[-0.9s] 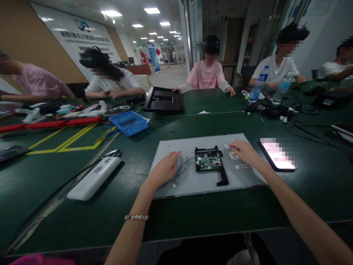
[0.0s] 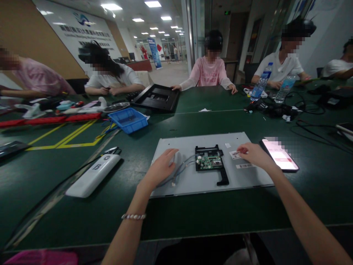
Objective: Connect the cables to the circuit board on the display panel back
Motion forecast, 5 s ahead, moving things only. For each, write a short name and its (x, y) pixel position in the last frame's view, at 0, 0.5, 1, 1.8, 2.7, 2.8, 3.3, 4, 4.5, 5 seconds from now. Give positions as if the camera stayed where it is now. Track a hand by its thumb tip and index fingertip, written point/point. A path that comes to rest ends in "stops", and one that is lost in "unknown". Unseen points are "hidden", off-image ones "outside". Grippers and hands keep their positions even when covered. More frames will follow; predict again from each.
left hand: (174, 163)/(180, 151) (175, 159)/(179, 147) (181, 152)/(181, 141) (207, 165)/(203, 141) stops
right hand: (241, 154)/(237, 152) (243, 154)/(240, 154) (239, 148)/(234, 145) (232, 150)/(226, 146) (214, 143)/(212, 144) (209, 144)/(209, 147) (206, 146)/(205, 148) (206, 146)/(204, 148) (205, 148)/(203, 149) (227, 146)/(224, 144)

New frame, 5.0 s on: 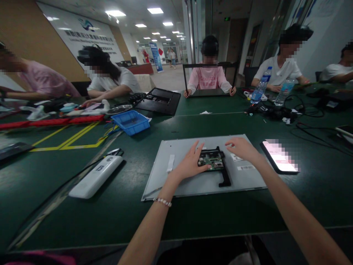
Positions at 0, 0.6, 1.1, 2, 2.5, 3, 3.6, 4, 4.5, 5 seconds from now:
long white tape strip: (171, 163) (171, 163) (171, 163) (171, 163) (171, 163) (171, 160) (177, 162) (185, 170) stops
short translucent tape strip: (244, 154) (242, 154) (228, 160) stops
left hand: (210, 167)/(205, 143) (219, 174)/(225, 160) (219, 171)/(224, 157) (224, 170)/(226, 165) (217, 160)/(220, 151) (172, 156)/(174, 150) (172, 154)/(173, 154) (180, 162)/(180, 161) (189, 175)/(187, 173) (188, 173)/(187, 172)
right hand: (228, 147)/(225, 146) (244, 153)/(242, 153) (230, 160)/(227, 159) (228, 163)/(225, 161) (232, 156)/(228, 156) stops

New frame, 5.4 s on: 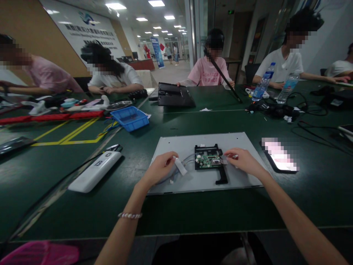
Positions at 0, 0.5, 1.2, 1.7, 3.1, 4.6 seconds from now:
long white tape strip: (180, 166) (185, 170) (180, 169) (177, 169) (173, 161) (172, 158)
short translucent tape strip: (224, 159) (224, 161) (241, 150) (244, 152) stops
left hand: (176, 160)/(180, 160) (188, 176)/(189, 170) (178, 164)/(178, 165) (180, 163)/(178, 166) (178, 159)/(180, 160) (209, 167)/(204, 145)
right hand: (229, 159)/(224, 156) (226, 162)/(226, 162) (238, 150)/(235, 148) (210, 149)/(207, 144) (235, 147)/(230, 145) (234, 150)/(231, 150)

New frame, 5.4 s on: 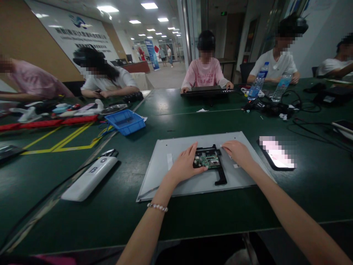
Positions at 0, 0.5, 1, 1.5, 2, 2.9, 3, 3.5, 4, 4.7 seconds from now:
long white tape strip: (170, 160) (170, 160) (170, 160) (170, 160) (170, 160) (173, 163) (172, 164) (179, 171) (180, 167) (183, 170)
small white tape square: (222, 146) hidden hidden hidden (200, 147) stops
left hand: (207, 169)/(198, 142) (207, 169)/(198, 142) (206, 170)/(198, 143) (207, 170)/(198, 143) (206, 170)/(198, 143) (168, 159)/(170, 158) (169, 157)/(170, 156) (176, 161)/(177, 159) (178, 160)/(178, 159) (182, 169)/(181, 166)
right hand: (225, 148)/(222, 148) (215, 143)/(211, 144) (202, 148)/(200, 150) (202, 149)/(200, 149) (207, 146)/(203, 146) (201, 169)/(195, 169) (202, 168)/(196, 167) (193, 177)/(186, 165) (187, 194)/(181, 179) (187, 197)/(182, 185)

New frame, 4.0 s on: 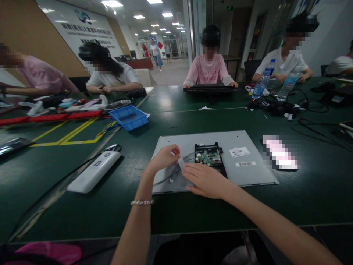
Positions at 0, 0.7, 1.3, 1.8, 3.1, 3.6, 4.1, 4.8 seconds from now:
short translucent tape strip: (244, 150) (244, 150) (244, 150) (244, 150) (241, 149) (227, 155) (226, 159) (224, 159)
left hand: (179, 156)/(180, 155) (183, 166)/(183, 163) (182, 167)/(183, 162) (179, 162)/(182, 161) (208, 161)/(215, 155) (217, 160)/(221, 154) (223, 166)/(225, 160) (223, 166)/(224, 161)
right hand: (188, 190)/(182, 175) (188, 193)/(183, 181) (189, 197)/(186, 187) (190, 195)/(188, 189) (241, 150)/(237, 150) (231, 155)/(229, 155) (227, 159)/(228, 161) (227, 161)/(224, 162)

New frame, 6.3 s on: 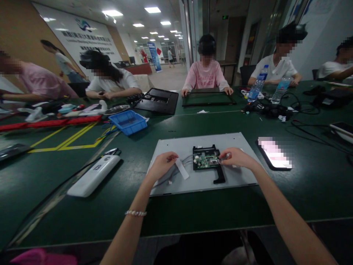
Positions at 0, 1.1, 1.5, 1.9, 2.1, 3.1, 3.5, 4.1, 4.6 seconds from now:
long white tape strip: (181, 169) (173, 162) (168, 162) (169, 162) (169, 162) (169, 159) stops
small white tape square: (200, 146) (200, 146) (202, 146) (203, 144) (206, 144) (219, 144) stops
short translucent tape strip: (221, 160) (238, 145) (240, 152) (240, 152) hidden hidden hidden hidden hidden
left hand: (176, 159)/(179, 159) (169, 155)/(172, 154) (165, 156)/(171, 154) (166, 157)/(172, 154) (167, 157)/(172, 154) (199, 154)/(200, 138) (200, 169)/(199, 143) (197, 171)/(198, 146) (198, 171)/(197, 146)
right hand: (223, 163)/(220, 160) (234, 146)/(233, 144) (203, 149)/(200, 146) (204, 145)/(201, 146) (218, 142)/(215, 143) (225, 147)/(221, 143) (223, 148)/(219, 144) (237, 152)/(232, 148) (238, 149)/(235, 148)

